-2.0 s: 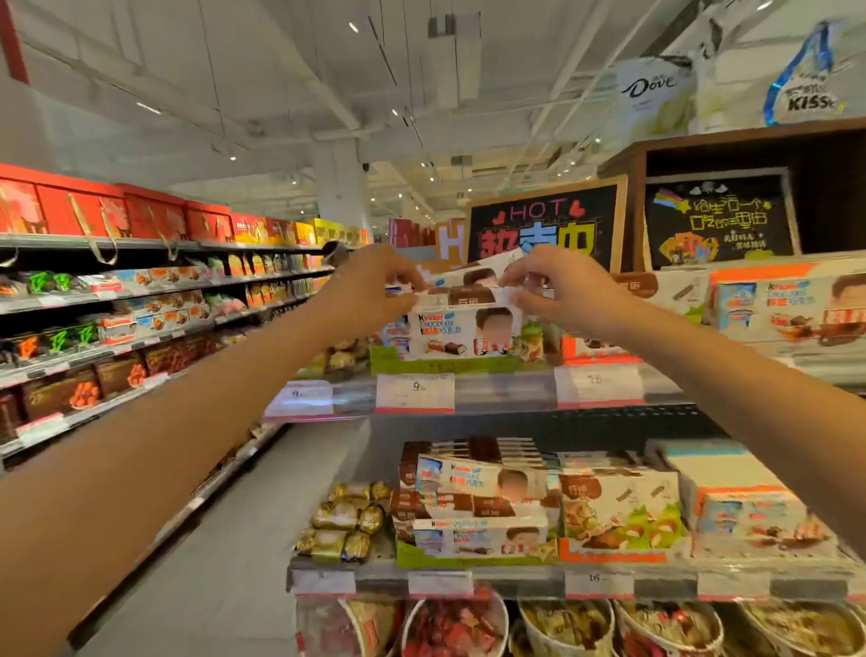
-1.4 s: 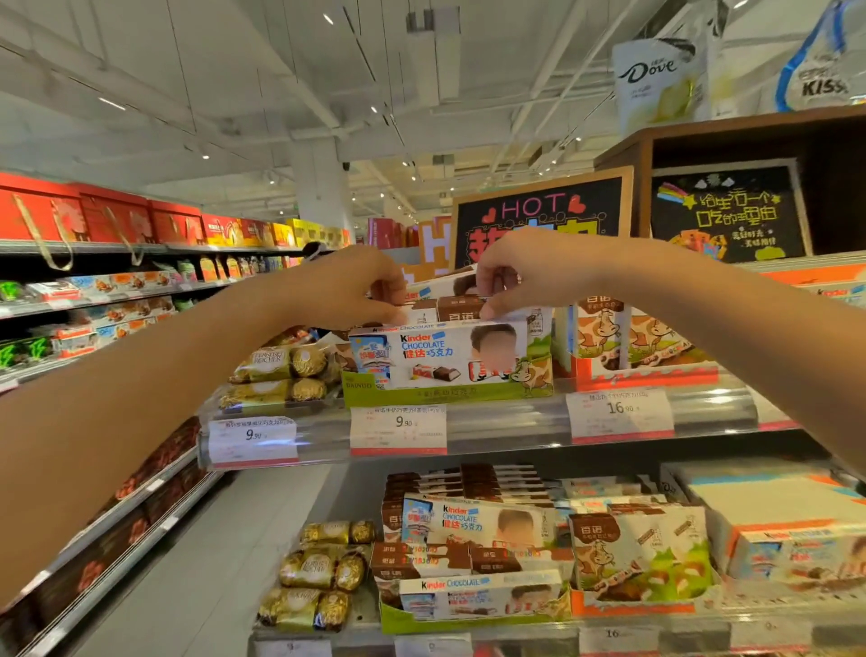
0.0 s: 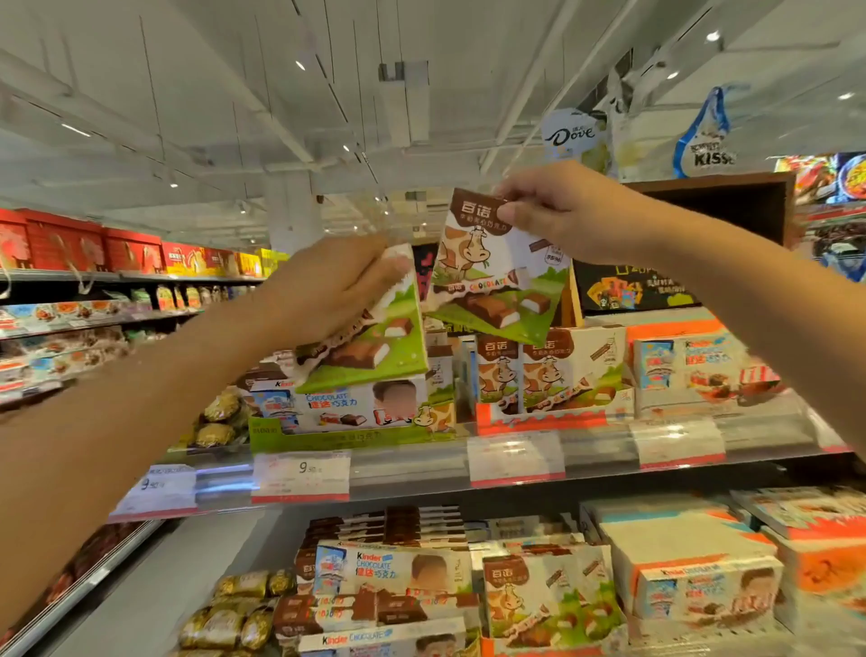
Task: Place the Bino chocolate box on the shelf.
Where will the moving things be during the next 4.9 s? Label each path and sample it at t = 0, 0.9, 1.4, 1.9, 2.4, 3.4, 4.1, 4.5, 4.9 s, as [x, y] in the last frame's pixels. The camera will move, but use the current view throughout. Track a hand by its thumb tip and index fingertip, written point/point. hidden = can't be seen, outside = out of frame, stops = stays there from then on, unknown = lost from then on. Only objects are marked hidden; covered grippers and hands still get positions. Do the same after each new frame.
Bino chocolate box with cow picture: [363, 332] [288, 435] [388, 407] [372, 400] [342, 416] [336, 411] [368, 373] [356, 362] [367, 382]
Bino chocolate box with cow picture: [501, 268] [457, 306] [562, 328] [539, 323] [444, 298] [405, 346] [431, 374] [448, 391] [448, 391]
Kinder chocolate box: [341, 406] [341, 406] [341, 406] [341, 406] [341, 406] [341, 406] [387, 338] [442, 275] [514, 260]
left hand: [411, 254]/[386, 283] [364, 401]/[364, 365] [429, 395]/[405, 376] [397, 382]/[399, 363] [377, 382]/[369, 367] [367, 383]/[349, 375] [378, 348]/[349, 340] [364, 347]/[365, 328] [384, 376]/[387, 349]
right hand: [493, 211]/[485, 225] [433, 253]/[422, 254] [528, 280]/[521, 285] [514, 287]/[504, 280] [422, 249]/[413, 244] [380, 382]/[404, 355] [397, 284]/[400, 277] [483, 217]/[484, 211] [572, 200]/[571, 203]

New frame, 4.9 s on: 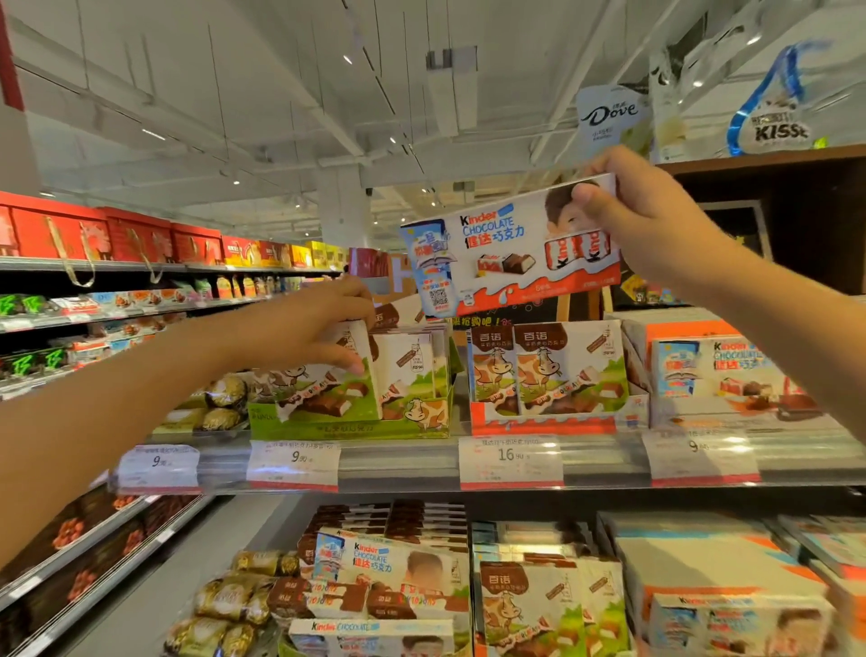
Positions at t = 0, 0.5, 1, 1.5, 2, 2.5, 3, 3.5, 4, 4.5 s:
Bino chocolate box with cow picture: [326, 375] [276, 377] [294, 376] [290, 382] stops
Kinder chocolate box: [511, 249] [537, 255] [548, 282] [556, 331] [563, 367] [562, 367] [559, 383] [557, 395] [552, 395] [547, 361]
Bino chocolate box with cow picture: [570, 368] [570, 368] [570, 368] [570, 368] [584, 341] [596, 320] [612, 259] [614, 330] [637, 248] [675, 188]
Bino chocolate box with cow picture: [494, 370] [494, 370] [494, 370] [494, 370] [494, 370] [494, 370] [494, 370] [513, 342] [519, 265] [543, 186]
left hand: [373, 369]/[379, 342] [321, 367]/[330, 346] [341, 364]/[339, 326] [440, 366]/[430, 316] [501, 364]/[497, 334] [497, 379]/[479, 360] [494, 385]/[477, 371] [493, 392]/[480, 378] [490, 389]/[478, 373] [503, 357]/[489, 321]
right hand: [573, 181]/[573, 184] [596, 186]/[598, 193] [602, 214]/[603, 221] [595, 269]/[596, 278] [577, 296]/[575, 314] [563, 329]/[558, 329] [558, 202]/[557, 224] [510, 320]/[541, 329] [527, 218]/[562, 240] [555, 125]/[583, 153]

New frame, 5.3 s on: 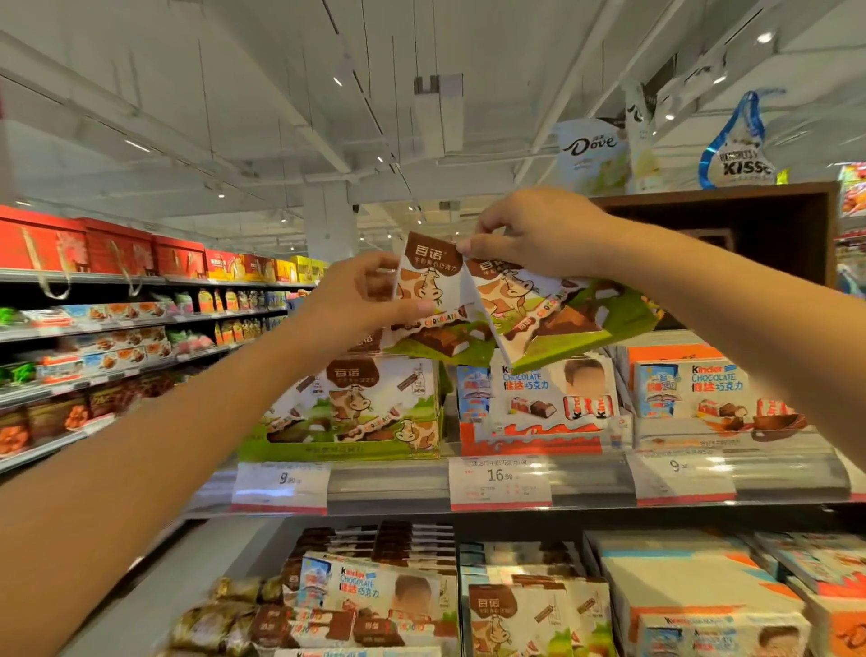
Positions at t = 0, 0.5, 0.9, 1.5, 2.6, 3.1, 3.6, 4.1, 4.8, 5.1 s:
Bino chocolate box with cow picture: [558, 306] [451, 335] [387, 350] [380, 351] [369, 355] [369, 357] [370, 353] [368, 351] [378, 278] [310, 261]
Bino chocolate box with cow picture: [444, 301] [267, 341] [247, 370] [223, 395] [198, 392] [158, 401] [206, 393] [222, 404] [223, 394] [223, 394]
left hand: [434, 308]/[426, 276] [273, 341]/[281, 304] [268, 367]/[269, 326] [285, 390]/[299, 326] [255, 381]/[249, 356] [235, 390]/[243, 346] [275, 384]/[285, 340] [275, 401]/[291, 334] [356, 312]/[335, 254] [318, 279]/[318, 266]
right hand: [451, 238]/[481, 254] [384, 272]/[432, 292] [360, 294]/[381, 307] [352, 300]/[360, 298] [342, 300]/[353, 299] [342, 307]/[354, 305] [348, 300]/[355, 301] [347, 299]/[358, 296] [359, 219]/[360, 216] [348, 194]/[343, 209]

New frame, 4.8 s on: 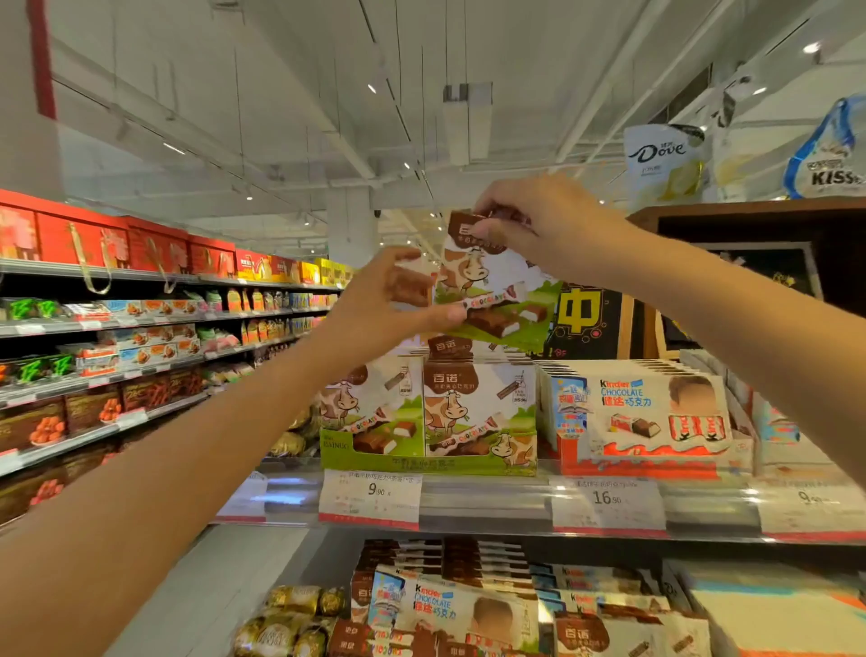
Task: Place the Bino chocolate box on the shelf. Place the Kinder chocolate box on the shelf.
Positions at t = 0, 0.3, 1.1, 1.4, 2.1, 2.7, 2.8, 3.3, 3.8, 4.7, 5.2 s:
Bino chocolate box with cow picture: [498, 282] [419, 262] [380, 310] [377, 310] [412, 266] [429, 328] [447, 349] [476, 394] [478, 402] [486, 415] [486, 415]
Kinder chocolate box: hidden hidden hidden hidden [564, 230] [583, 334] [583, 332] [584, 317] [588, 322] [659, 394] [666, 407]
left hand: [470, 316]/[434, 255] [416, 281]/[412, 267] [370, 315]/[361, 298] [367, 314]/[358, 297] [406, 281]/[406, 260] [411, 322]/[416, 278] [427, 347]/[432, 310] [469, 398]/[450, 334] [461, 413]/[464, 356] [583, 384]/[577, 351] [609, 393]/[581, 367]
right hand: [472, 220]/[467, 216] [460, 193]/[446, 209] [437, 358]/[430, 364] [437, 356]/[453, 366] [576, 190]/[585, 202] [571, 289]/[581, 294] [571, 292]/[581, 294] [577, 278]/[583, 283] [591, 283]/[596, 290] [664, 361]/[670, 370] [818, 363]/[827, 364]

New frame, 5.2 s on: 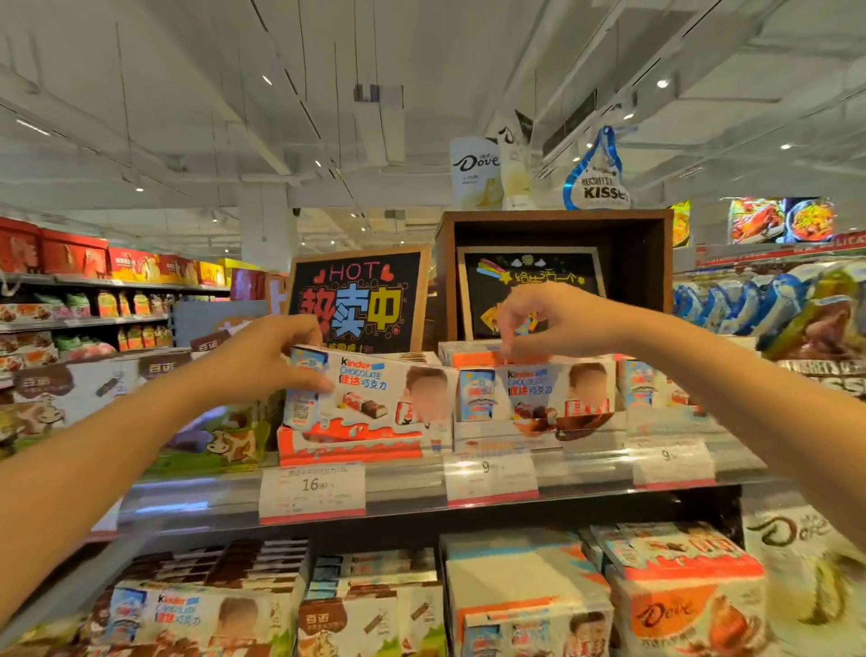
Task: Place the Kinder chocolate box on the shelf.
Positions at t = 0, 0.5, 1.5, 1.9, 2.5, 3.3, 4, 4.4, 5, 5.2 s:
Kinder chocolate box: [368, 396] [367, 385] [368, 422] hidden hidden hidden hidden hidden hidden hidden
Kinder chocolate box: [536, 394] [535, 394] [389, 361] [371, 394] [353, 374] [367, 388] stops
Kinder chocolate box: [652, 383] [652, 383] [652, 383] [652, 383] [652, 383] [652, 383] [717, 385] [717, 383] [693, 281] [588, 296]
left hand: [334, 385]/[314, 361] [327, 365]/[301, 355] [326, 339]/[352, 322] [348, 391]/[328, 363] [337, 389]/[314, 348] [334, 397]/[328, 365] [611, 363]/[613, 336] [598, 384]/[616, 336] [411, 375]/[413, 355] [368, 384]/[374, 359]
right hand: [498, 350]/[508, 351] [512, 387]/[518, 372] [361, 332]/[369, 323] [340, 356]/[350, 344] [500, 302]/[497, 296] [542, 309]/[531, 302] [678, 363]/[672, 355] [673, 376]/[672, 360] [640, 258]/[639, 251] [549, 273]/[548, 262]

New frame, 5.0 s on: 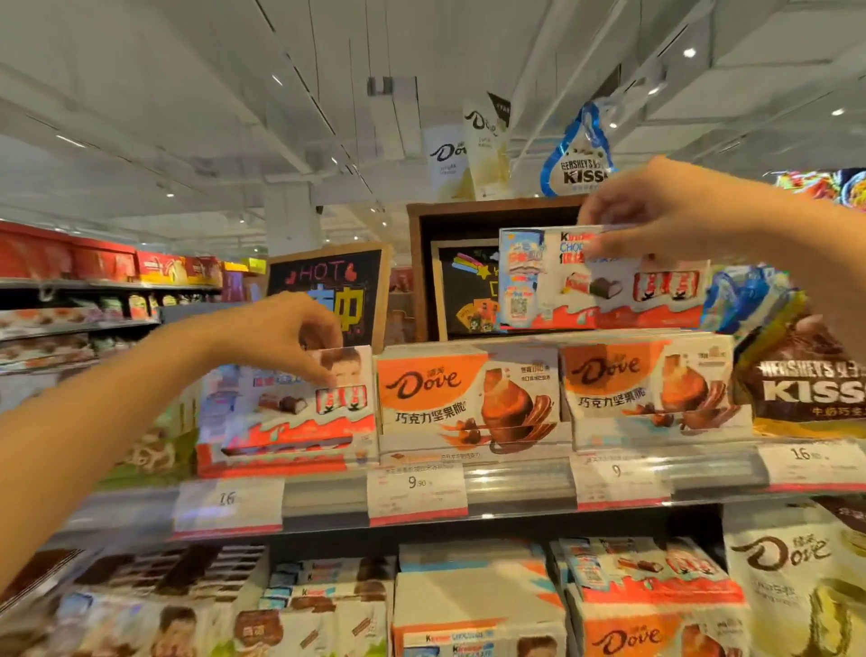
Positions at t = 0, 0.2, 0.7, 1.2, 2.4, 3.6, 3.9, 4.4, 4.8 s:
Kinder chocolate box: [287, 397] [289, 399] [281, 418] [280, 401] [284, 405] [283, 411] [284, 415] [274, 422] [279, 420]
Kinder chocolate box: [604, 279] [483, 299] [295, 351] [285, 292] [293, 266] [261, 296] [279, 339] [288, 362] [288, 361]
left hand: [340, 382]/[345, 361] [295, 392]/[306, 366] [227, 386]/[254, 353] [241, 421]/[261, 378] [255, 421]/[266, 386] [258, 431]/[284, 381] [255, 432]/[274, 391] [244, 434]/[268, 340] [244, 426]/[273, 349]
right hand: [578, 250]/[576, 243] [471, 271]/[471, 259] [287, 328]/[302, 313] [290, 260]/[301, 250] [304, 232]/[319, 220] [280, 274]/[289, 260] [286, 331]/[292, 316] [293, 340]/[288, 340] [339, 339]/[325, 341]

